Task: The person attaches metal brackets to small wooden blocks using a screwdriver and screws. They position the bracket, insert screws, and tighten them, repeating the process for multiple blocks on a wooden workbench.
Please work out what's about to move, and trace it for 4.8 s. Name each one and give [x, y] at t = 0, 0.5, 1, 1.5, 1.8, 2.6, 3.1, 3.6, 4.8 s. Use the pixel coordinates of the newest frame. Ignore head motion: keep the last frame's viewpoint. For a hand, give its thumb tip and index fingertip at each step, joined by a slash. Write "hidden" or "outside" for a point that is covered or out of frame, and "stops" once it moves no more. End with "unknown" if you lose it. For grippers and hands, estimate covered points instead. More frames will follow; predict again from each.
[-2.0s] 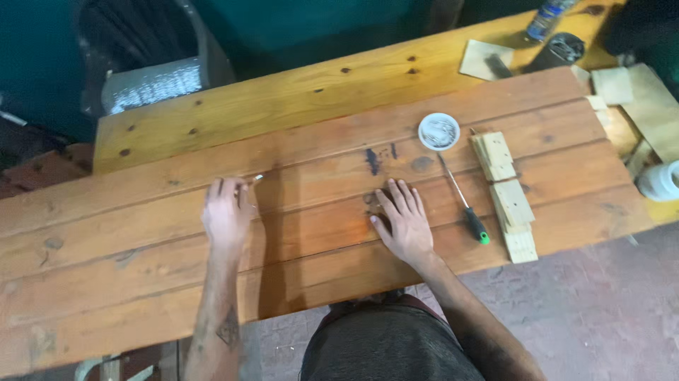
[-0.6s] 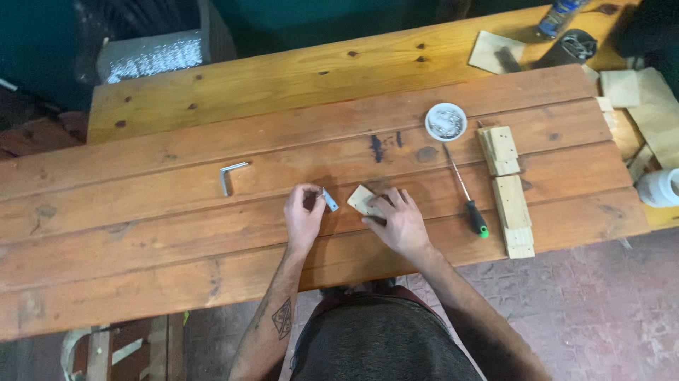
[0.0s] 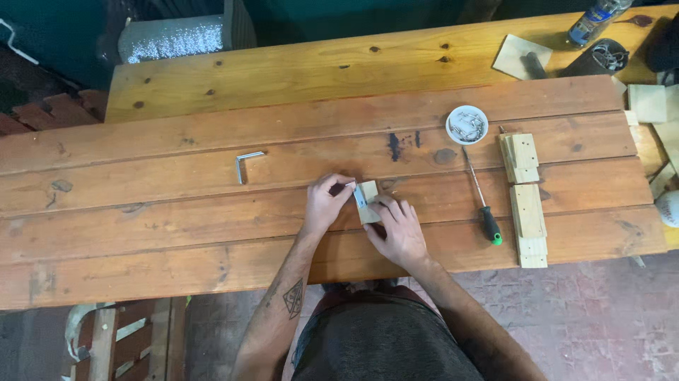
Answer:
left hand: [353, 186]/[354, 181] [356, 187]/[354, 184] [357, 185]/[353, 184] [357, 187]/[353, 184] [356, 191]/[355, 179] [339, 184]/[345, 177] [338, 187]/[343, 186] [356, 201]/[354, 195] [353, 196]/[350, 193]
right hand: [368, 227]/[369, 206] [368, 225]/[363, 215] [369, 225]/[364, 213] [369, 225]/[364, 213] [369, 227]/[363, 214] [469, 122]/[463, 120] [411, 149]/[405, 142] [360, 193]/[363, 192] [362, 206]/[356, 196]

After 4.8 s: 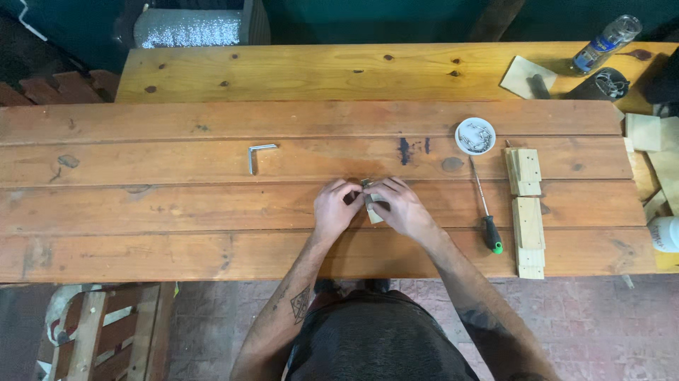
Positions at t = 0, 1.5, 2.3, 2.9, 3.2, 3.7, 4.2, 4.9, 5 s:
screwdriver with black and green handle: [485, 207] [480, 186] [383, 181] [373, 183] [372, 178] [371, 175] [377, 169] [377, 173] [381, 174]
right hand: [371, 204]/[367, 194] [491, 195]/[505, 180] [390, 185]/[392, 161] [373, 189]/[370, 168] [371, 182]/[371, 155] [373, 176]/[373, 161] [392, 167]/[387, 145] [375, 175]/[386, 162] [376, 176]/[393, 165]

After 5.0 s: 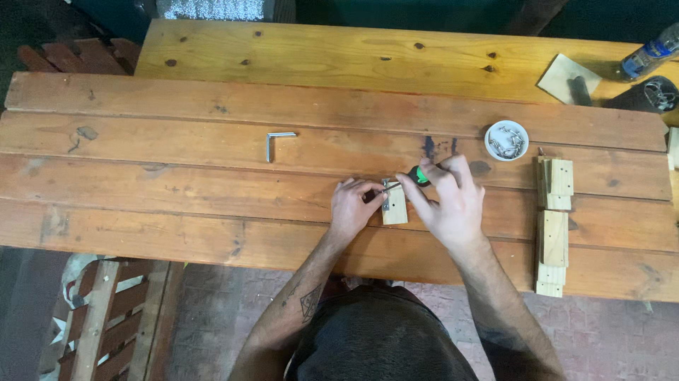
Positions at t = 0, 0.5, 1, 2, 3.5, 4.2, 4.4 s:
right hand: [403, 179]/[424, 170] [409, 187]/[401, 170] [400, 186]/[405, 171] [412, 175]/[411, 155] [400, 173]/[406, 154] [408, 178]/[402, 154] [397, 183]/[394, 165]

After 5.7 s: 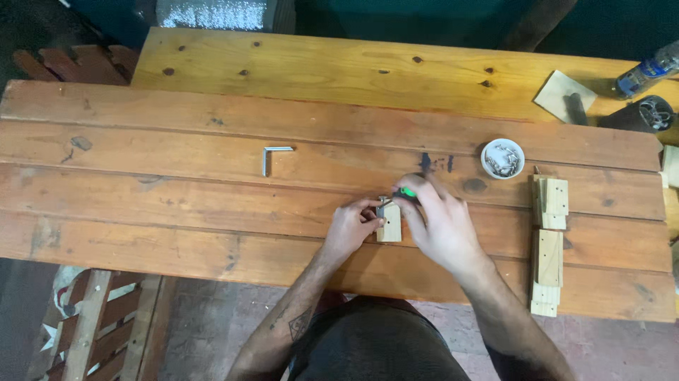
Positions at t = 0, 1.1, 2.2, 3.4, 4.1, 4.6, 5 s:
screwdriver with black and green handle: [398, 196] [475, 223] [470, 224] [470, 224] [470, 224] [470, 224] [464, 213]
left hand: [379, 219]/[381, 199] [379, 221]/[384, 205] [379, 218]/[383, 202] [377, 220]/[383, 204] [381, 227]/[380, 221] [382, 221]/[382, 214] [378, 219]/[380, 215]
right hand: [395, 200]/[396, 181] [471, 248]/[488, 242] [512, 157]/[508, 151] [388, 225]/[389, 229] [389, 241]/[386, 229] [384, 240]/[384, 222] [457, 223]/[465, 212]

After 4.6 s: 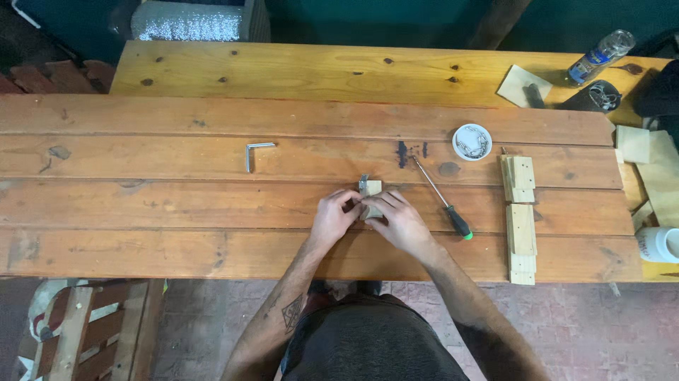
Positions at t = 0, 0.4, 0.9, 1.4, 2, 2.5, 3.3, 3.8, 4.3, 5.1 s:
screwdriver with black and green handle: [443, 201] [438, 191] [460, 187] [392, 188] [385, 189] [380, 191] [377, 196] [372, 192] [371, 189] [384, 189]
right hand: [366, 222]/[364, 204] [433, 202]/[439, 190] [465, 193]/[492, 171] [410, 191]/[413, 167] [402, 192]/[400, 170] [381, 194]/[386, 177] [377, 203]/[389, 191] [372, 198]/[380, 184] [377, 192]/[369, 181] [377, 191]/[396, 182]

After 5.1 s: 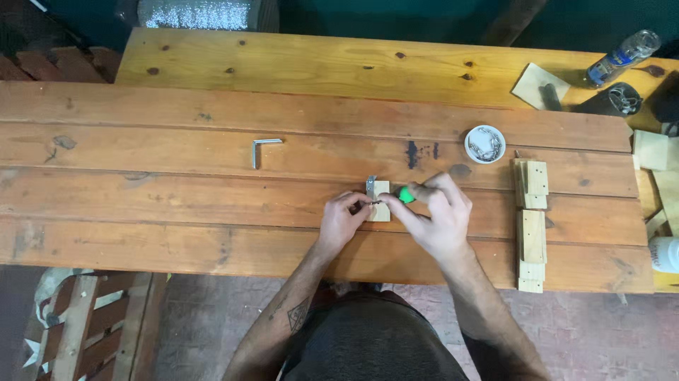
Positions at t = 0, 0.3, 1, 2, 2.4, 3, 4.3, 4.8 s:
left hand: [367, 207]/[370, 201] [367, 207]/[372, 202] [370, 207]/[373, 202] [369, 207]/[373, 202] [369, 207]/[374, 201] [380, 216]/[375, 194] [375, 214]/[377, 194] [373, 215]/[376, 192]
right hand: [389, 198]/[410, 189] [414, 187]/[424, 170] [393, 205]/[395, 183] [407, 197]/[403, 175] [395, 199]/[400, 184] [400, 203]/[395, 186] [404, 199]/[398, 179] [400, 192]/[415, 183]

